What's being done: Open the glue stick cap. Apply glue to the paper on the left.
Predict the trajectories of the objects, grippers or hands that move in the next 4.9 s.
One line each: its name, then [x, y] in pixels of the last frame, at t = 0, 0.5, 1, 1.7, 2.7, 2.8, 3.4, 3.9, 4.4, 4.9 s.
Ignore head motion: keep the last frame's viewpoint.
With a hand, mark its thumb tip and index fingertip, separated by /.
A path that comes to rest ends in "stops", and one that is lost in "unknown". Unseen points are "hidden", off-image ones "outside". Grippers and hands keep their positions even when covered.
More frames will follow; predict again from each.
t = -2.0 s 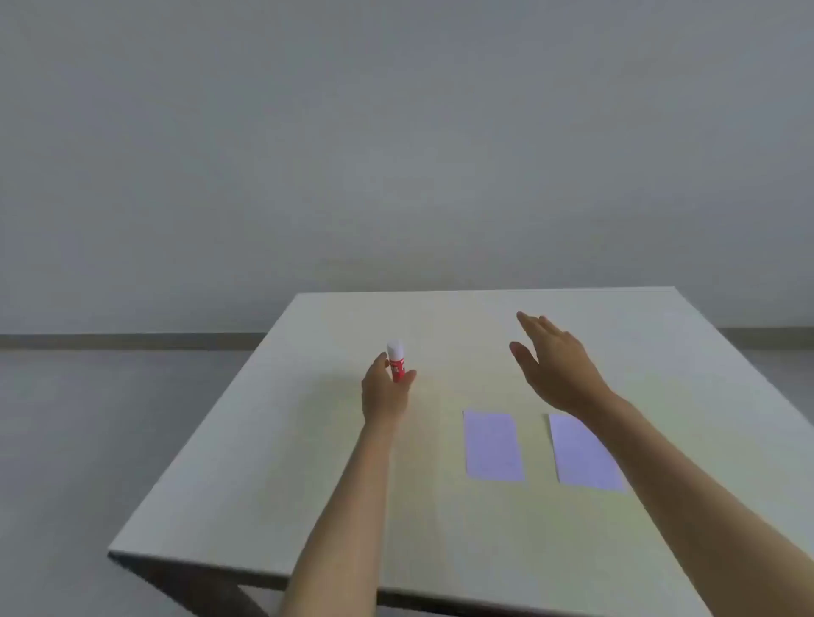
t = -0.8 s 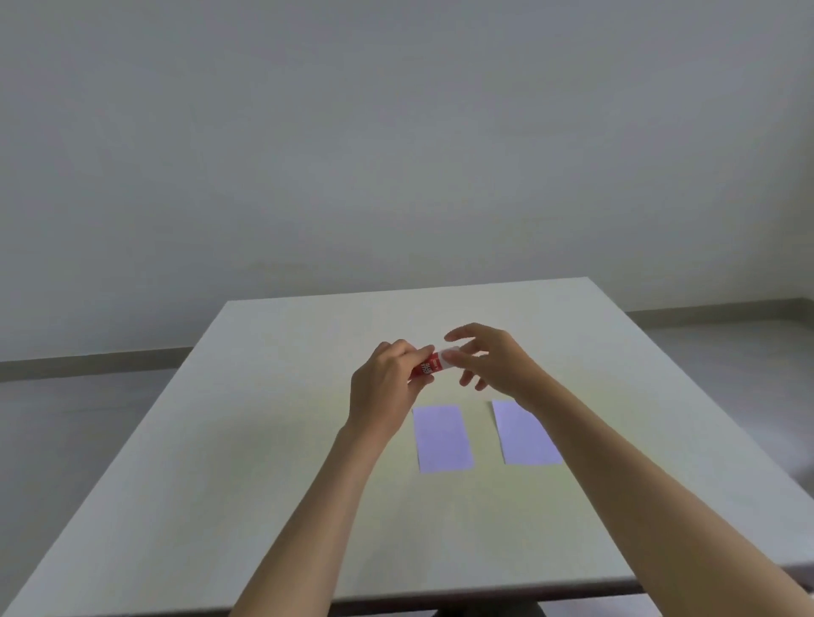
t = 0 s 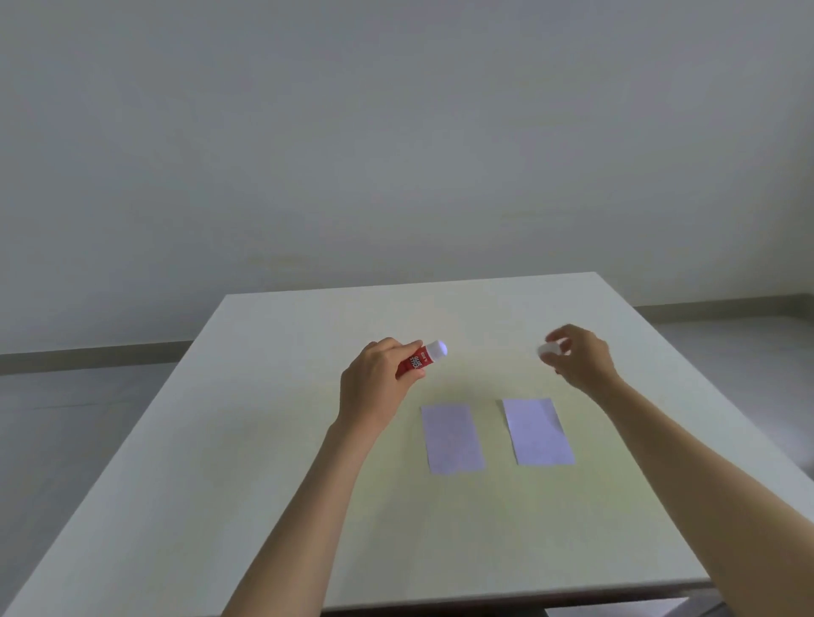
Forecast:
red and white glue stick: [418, 359] [418, 356] [426, 353] [435, 352] [446, 351] [446, 350] [459, 348] [495, 364] [456, 390] [454, 397]
white glue stick cap: [548, 350] [560, 368] [571, 386] stops
left hand: [421, 367]/[421, 338] [425, 363]/[426, 343] [433, 364]/[436, 353] [442, 360]/[442, 352] [445, 352]/[436, 348] [445, 352]/[435, 347] [474, 365]/[453, 331] [436, 453]/[427, 394] [433, 461]/[427, 407] [432, 462]/[432, 404]
right hand: [544, 351]/[545, 344] [532, 380]/[548, 346] [437, 346]/[428, 335] [446, 340]/[439, 332] [450, 339]/[442, 338] [450, 339]/[442, 341] [454, 348]/[450, 348] [489, 365]/[499, 350] [463, 389]/[453, 383] [459, 392]/[450, 388]

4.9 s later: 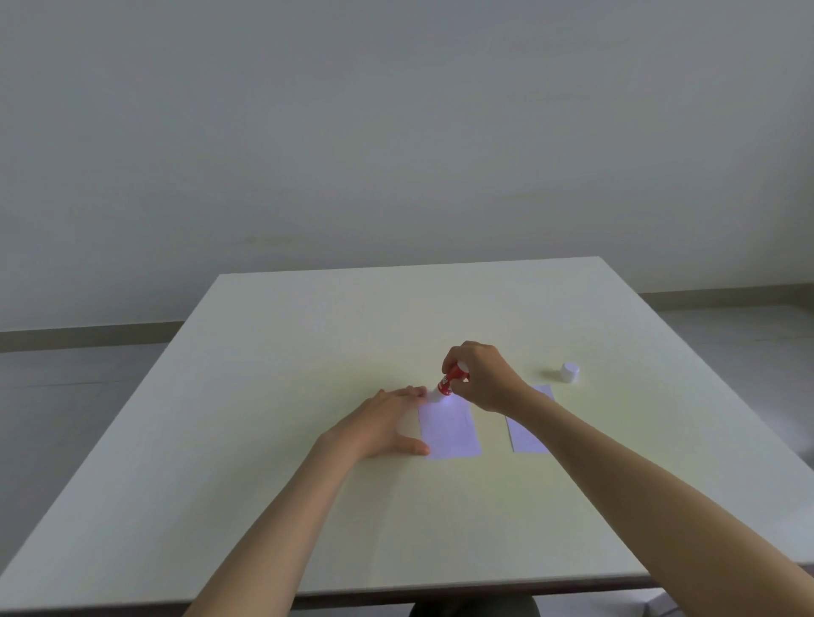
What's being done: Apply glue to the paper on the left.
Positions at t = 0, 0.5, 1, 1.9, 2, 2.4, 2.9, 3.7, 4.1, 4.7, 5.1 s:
red and white glue stick: [450, 382] [469, 376] [439, 399] [484, 403] [475, 394] [465, 389] [474, 416] [459, 399] [489, 393] [467, 356] [441, 368]
left hand: [426, 447]/[428, 389] [427, 445]/[425, 386] [428, 444]/[431, 400] [428, 445]/[427, 384] [426, 445]/[437, 387] [425, 447]/[448, 393] [429, 443]/[438, 391] [428, 446]/[430, 371] [429, 446]/[431, 374] [465, 378]/[471, 364] [443, 363]/[451, 375]
right hand: [456, 377]/[447, 372] [471, 372]/[465, 366] [442, 391]/[434, 390] [486, 398]/[480, 394] [477, 389]/[472, 385] [471, 380]/[462, 377] [476, 404]/[468, 405] [462, 396]/[456, 394] [494, 389]/[487, 385] [476, 360]/[469, 351] [469, 366]/[471, 354]

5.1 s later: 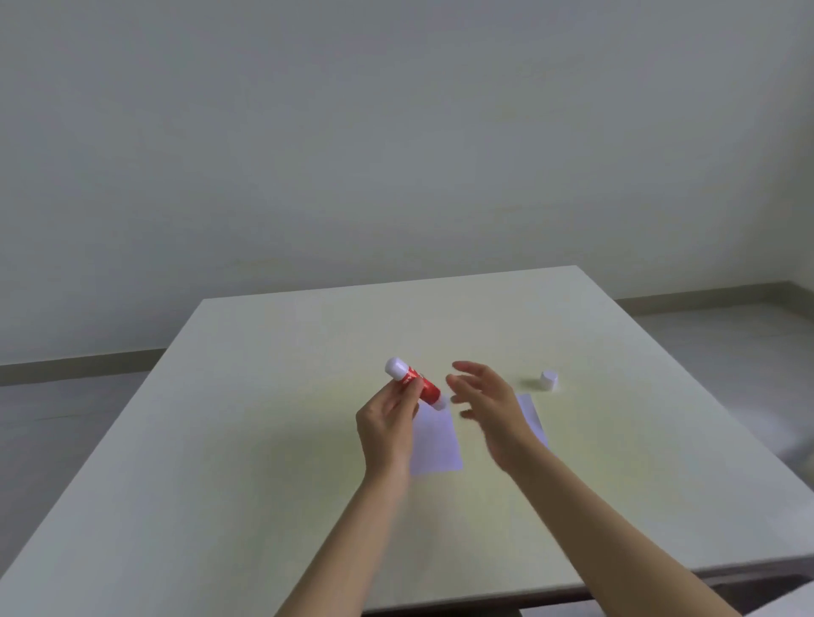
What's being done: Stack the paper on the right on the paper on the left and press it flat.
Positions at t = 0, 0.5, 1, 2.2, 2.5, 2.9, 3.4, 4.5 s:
red and white glue stick: [417, 383] [367, 371] [346, 368] [343, 380] stops
pale lavender paper sheet: [530, 420] [530, 420] [530, 420] [530, 420] [513, 427] [460, 409] [413, 414] [422, 436]
left hand: [419, 378]/[428, 389] [377, 374]/[375, 352] [350, 370]/[351, 376] [345, 382]/[345, 378] [339, 379]/[300, 355] [424, 383]/[431, 390] [390, 395]/[396, 404] [396, 431]/[401, 439]
right hand: [446, 379]/[449, 367] [546, 388]/[539, 372] [555, 375]/[540, 366] [515, 412]/[532, 398] [545, 393]/[537, 398] [494, 350]/[490, 352] [452, 390]/[453, 399] [461, 428]/[459, 432]

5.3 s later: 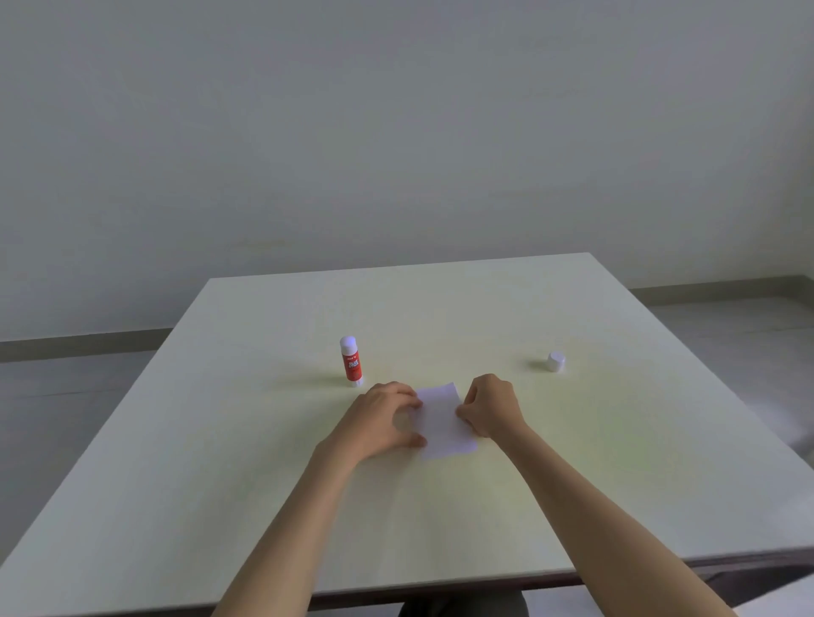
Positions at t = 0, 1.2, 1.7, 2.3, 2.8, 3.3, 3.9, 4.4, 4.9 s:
left hand: [424, 437]/[421, 401] [427, 446]/[423, 392] [429, 445]/[420, 387] [429, 449]/[417, 382] [429, 448]/[419, 384] [428, 446]/[421, 394] [427, 449]/[423, 396] [431, 447]/[422, 393] [429, 447]/[418, 375]
right hand: [472, 410]/[474, 408] [492, 476]/[481, 482] [452, 455]/[436, 463] [456, 462]/[448, 466] [457, 421]/[442, 427] [489, 464]/[472, 467] [477, 406]/[459, 412] [479, 490]/[461, 496] [430, 415]/[416, 414]

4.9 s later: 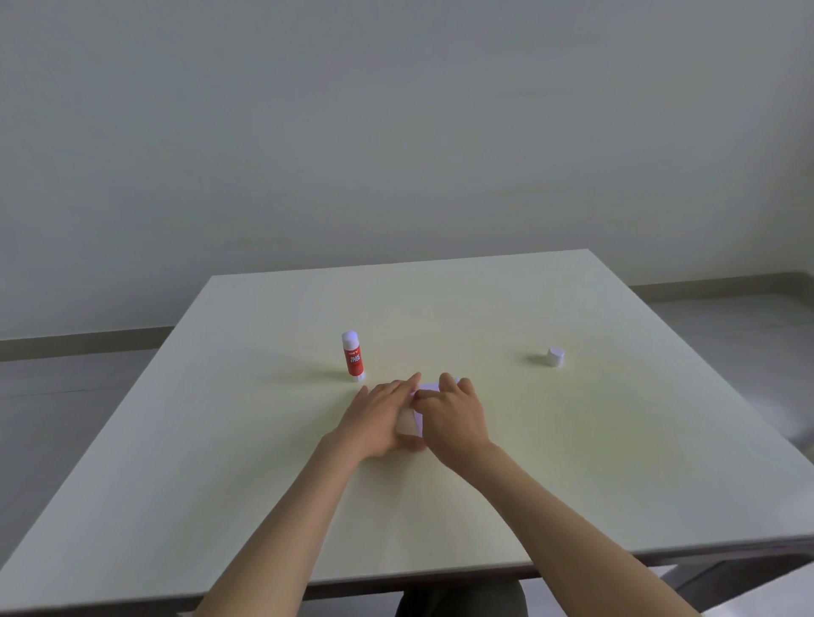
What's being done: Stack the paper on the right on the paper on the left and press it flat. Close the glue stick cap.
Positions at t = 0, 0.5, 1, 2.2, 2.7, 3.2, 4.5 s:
red and white glue stick: [354, 356] [354, 356] [354, 356] [354, 356] [354, 356] [354, 356] [425, 297]
white glue stick cap: [555, 356] [555, 356] [555, 356] [555, 356] [555, 356] [555, 356] [475, 293]
left hand: [430, 440]/[419, 370] [430, 442]/[419, 373] [430, 441]/[418, 371] [430, 442]/[414, 369] [405, 338]/[393, 289] [341, 347]/[326, 308] [430, 309]/[435, 276]
right hand: [431, 408]/[417, 408] [497, 427]/[482, 437] [506, 477]/[487, 485] [470, 412]/[449, 408] [476, 323]/[457, 295] [540, 260]/[534, 246] [473, 300]/[472, 283]

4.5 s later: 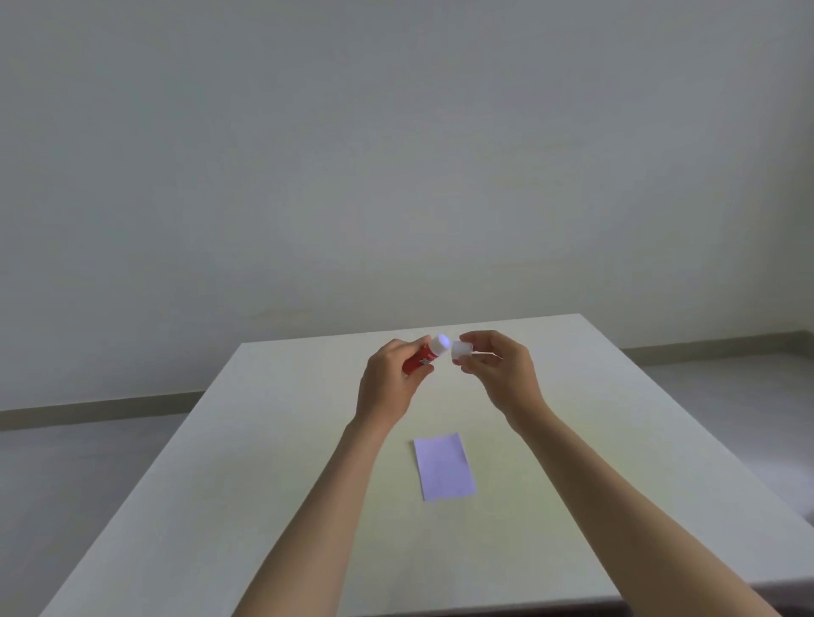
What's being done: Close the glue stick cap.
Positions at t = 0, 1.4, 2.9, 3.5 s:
red and white glue stick: [424, 356] [421, 429] [382, 401] [379, 407]
white glue stick cap: [462, 351] [447, 424] [382, 383] [377, 390]
left hand: [428, 366]/[431, 339] [427, 442]/[431, 422] [388, 409]/[383, 407] [385, 416]/[380, 411]
right hand: [462, 357]/[460, 343] [444, 427]/[450, 431] [456, 480]/[456, 448] [460, 472]/[454, 437]

